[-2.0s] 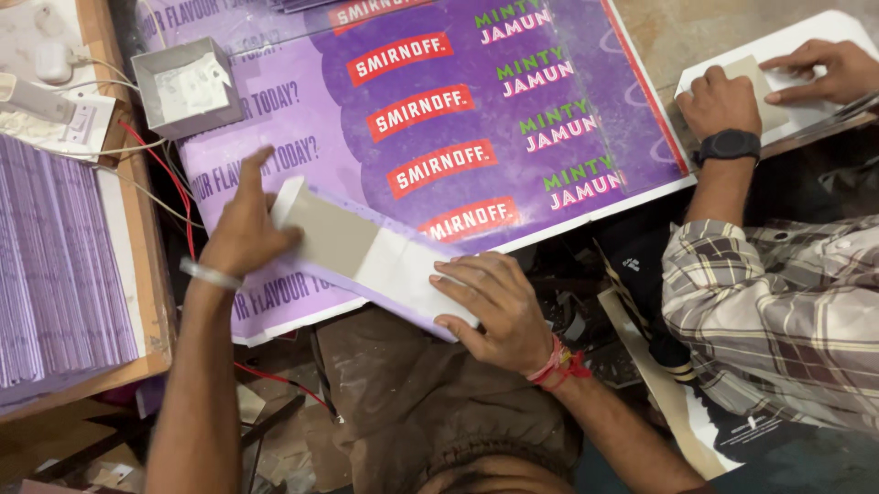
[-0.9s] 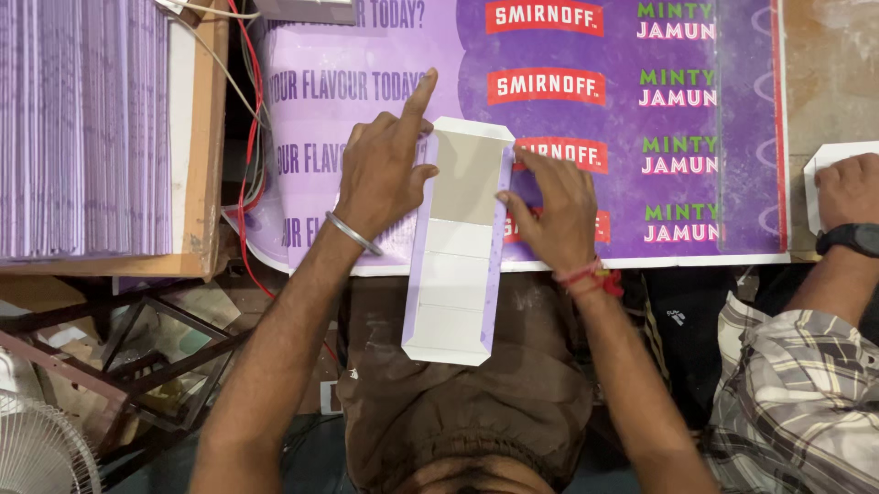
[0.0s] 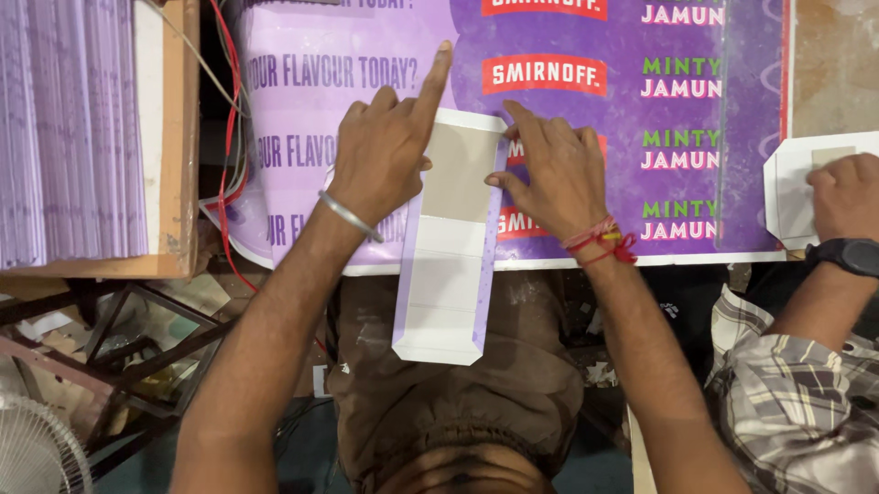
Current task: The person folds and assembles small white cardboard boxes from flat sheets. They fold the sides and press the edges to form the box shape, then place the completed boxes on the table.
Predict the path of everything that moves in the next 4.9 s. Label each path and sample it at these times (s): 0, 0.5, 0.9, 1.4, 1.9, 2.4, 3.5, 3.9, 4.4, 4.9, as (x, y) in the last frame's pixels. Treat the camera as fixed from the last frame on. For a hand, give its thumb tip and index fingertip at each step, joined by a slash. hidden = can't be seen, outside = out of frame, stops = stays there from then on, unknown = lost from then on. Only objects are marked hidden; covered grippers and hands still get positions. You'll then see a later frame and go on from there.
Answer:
purple-edged white box sheet with one grey panel: (450, 239) (450, 252) (460, 252) (456, 255) (451, 265) (455, 274) (482, 222) (472, 217) (468, 216) (464, 223)
left hand: (424, 161)/(442, 46) (433, 174)/(434, 79) (441, 172)/(416, 120) (438, 178)/(433, 130) (465, 203)/(437, 157) (409, 243)/(388, 238) (459, 219)/(430, 164) (430, 123)/(397, 119) (430, 145)/(414, 66) (428, 150)/(404, 67)
right hand: (486, 183)/(508, 102) (488, 193)/(509, 119) (493, 192)/(537, 103) (491, 192)/(502, 141) (489, 196)/(494, 169) (495, 201)/(506, 188) (511, 233)/(515, 212) (477, 204)/(483, 158) (503, 154)/(533, 95) (494, 158)/(519, 82)

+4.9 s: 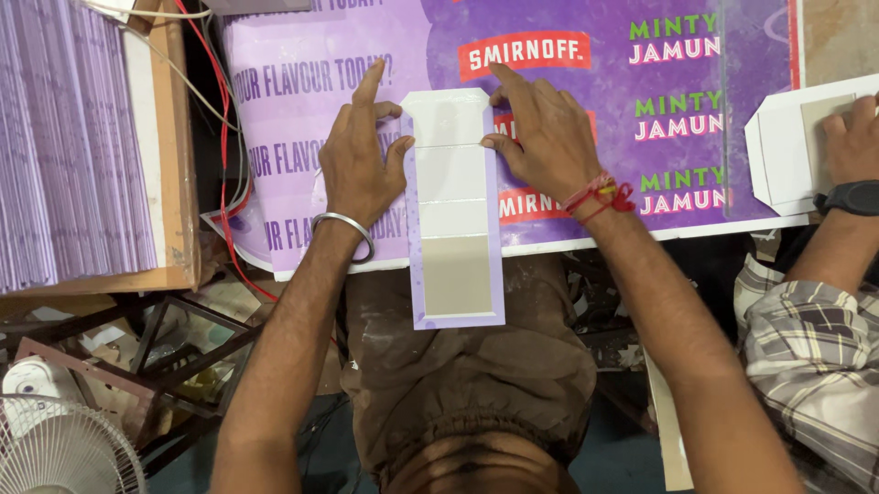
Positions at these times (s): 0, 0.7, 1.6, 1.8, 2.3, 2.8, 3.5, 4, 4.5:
purple-edged white box sheet with one grey panel: (455, 210) (456, 214) (463, 222) (454, 227) (453, 233) (458, 230) (514, 146) hidden hidden
left hand: (415, 141)/(378, 61) (417, 145)/(391, 53) (432, 158)/(413, 118) (429, 170)/(413, 122) (456, 179)/(432, 127) (412, 222)/(387, 203) (407, 178)/(387, 131) (415, 156)/(398, 137) (420, 156)/(399, 137)
right hand: (481, 144)/(497, 64) (487, 148)/(483, 74) (490, 156)/(496, 86) (478, 169)/(469, 99) (485, 152)/(467, 139) (477, 152)/(491, 141) (544, 159)/(533, 139) unknown

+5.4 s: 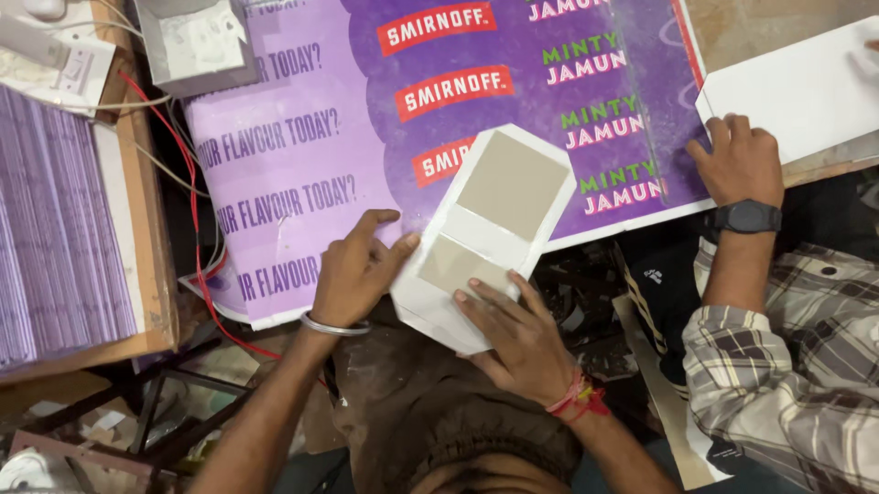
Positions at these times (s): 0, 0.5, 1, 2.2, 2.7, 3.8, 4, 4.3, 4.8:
purple-edged white box sheet with two grey panels: (483, 236) (492, 248) (443, 263) (436, 257) (438, 257) (412, 285) (427, 208) (463, 211) (422, 255)
left hand: (414, 240)/(389, 211) (440, 299)/(406, 230) (386, 256)/(385, 227) (470, 266)/(400, 204) (448, 281)/(374, 229) (460, 300)/(421, 241) (416, 295)/(344, 252) (397, 287)/(366, 242) (370, 251)/(362, 219)
right hand: (457, 353)/(454, 295) (445, 367)/(431, 325) (442, 251)/(426, 192) (455, 232)/(438, 209) (450, 240)/(443, 212) (437, 249)/(445, 237) (471, 211)/(483, 215) (492, 251)/(503, 207) (460, 255)/(448, 191)

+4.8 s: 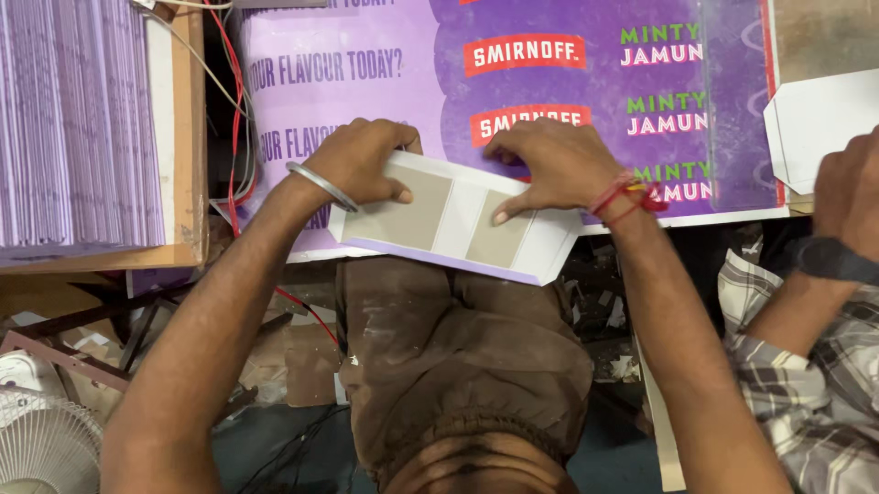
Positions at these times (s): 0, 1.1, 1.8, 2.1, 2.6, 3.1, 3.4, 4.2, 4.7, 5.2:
purple-edged white box sheet with two grey panels: (457, 217) (445, 223) (449, 221) (447, 221) (450, 221) (448, 215) (448, 216) (460, 216) (480, 219) (466, 211)
left hand: (407, 202)/(404, 169) (418, 231)/(396, 180) (535, 245)/(501, 174) (459, 239)/(400, 169) (454, 231)/(408, 176) (461, 286)/(403, 226) (525, 307)/(488, 243) (396, 252)/(416, 262) (450, 225)/(424, 252) (428, 172)/(407, 178)
right hand: (496, 222)/(494, 156) (525, 227)/(534, 197) (538, 218)/(524, 197) (537, 210)/(523, 196) (535, 212)/(527, 204) (510, 229)/(526, 197) (510, 223)/(526, 198) (525, 219)/(530, 199) (507, 239)/(520, 213) (466, 209)/(473, 159)

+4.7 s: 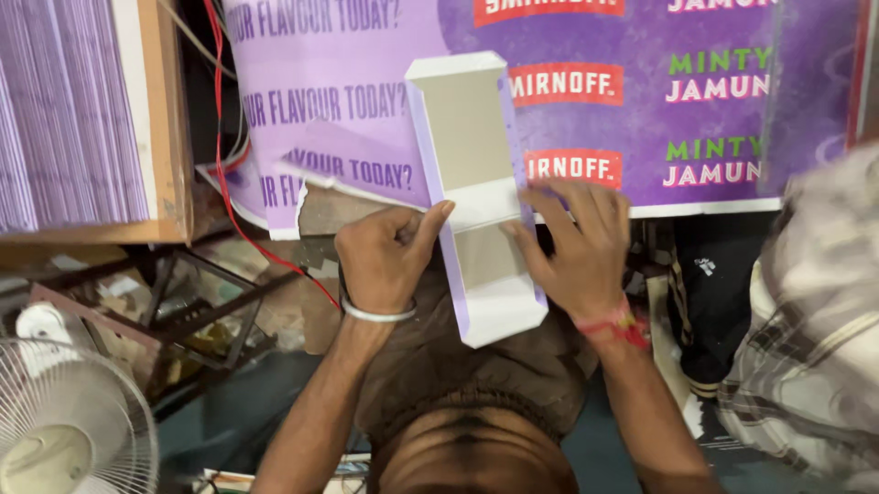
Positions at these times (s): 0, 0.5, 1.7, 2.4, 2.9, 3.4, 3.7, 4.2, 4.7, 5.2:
left hand: (442, 207)/(414, 236) (422, 143)/(398, 151) (418, 127)/(364, 26) (422, 129)/(359, 27) (416, 132)/(370, 17) (447, 147)/(358, 88) (436, 135)/(412, 95) (429, 138)/(410, 101) (456, 156)/(388, 85) (436, 287)/(432, 234)
right hand: (507, 224)/(523, 194) (465, 185)/(473, 129) (480, 127)/(503, 66) (485, 122)/(520, 56) (483, 124)/(514, 65) (485, 118)/(513, 66) (474, 137)/(502, 49) (468, 123)/(482, 92) (469, 109)/(480, 86) (513, 102)/(527, 80)

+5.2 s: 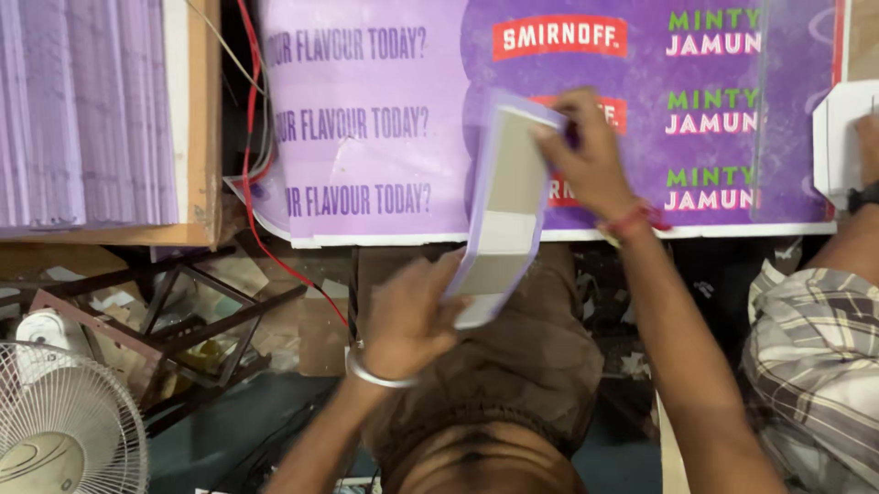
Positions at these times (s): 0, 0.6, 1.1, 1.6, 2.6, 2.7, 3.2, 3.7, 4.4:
purple-edged white box sheet with two grey panels: (504, 209) (484, 192) (484, 192) (477, 196) (476, 201) (475, 202) (477, 199) (479, 199) (466, 220)
left hand: (460, 285)/(462, 235) (514, 228)/(508, 149) (451, 134)/(422, 134) (437, 140)/(417, 90) (440, 143)/(418, 86) (441, 145)/(416, 84) (442, 146)/(398, 63) (442, 144)/(400, 61) (443, 150)/(430, 102)
right hand: (538, 128)/(551, 112) (442, 402)/(426, 385) (481, 159)/(484, 117) (493, 135)/(511, 102) (495, 138)/(512, 94) (496, 138)/(510, 94) (491, 133)/(516, 90) (492, 135)/(515, 96) (491, 153)/(513, 86)

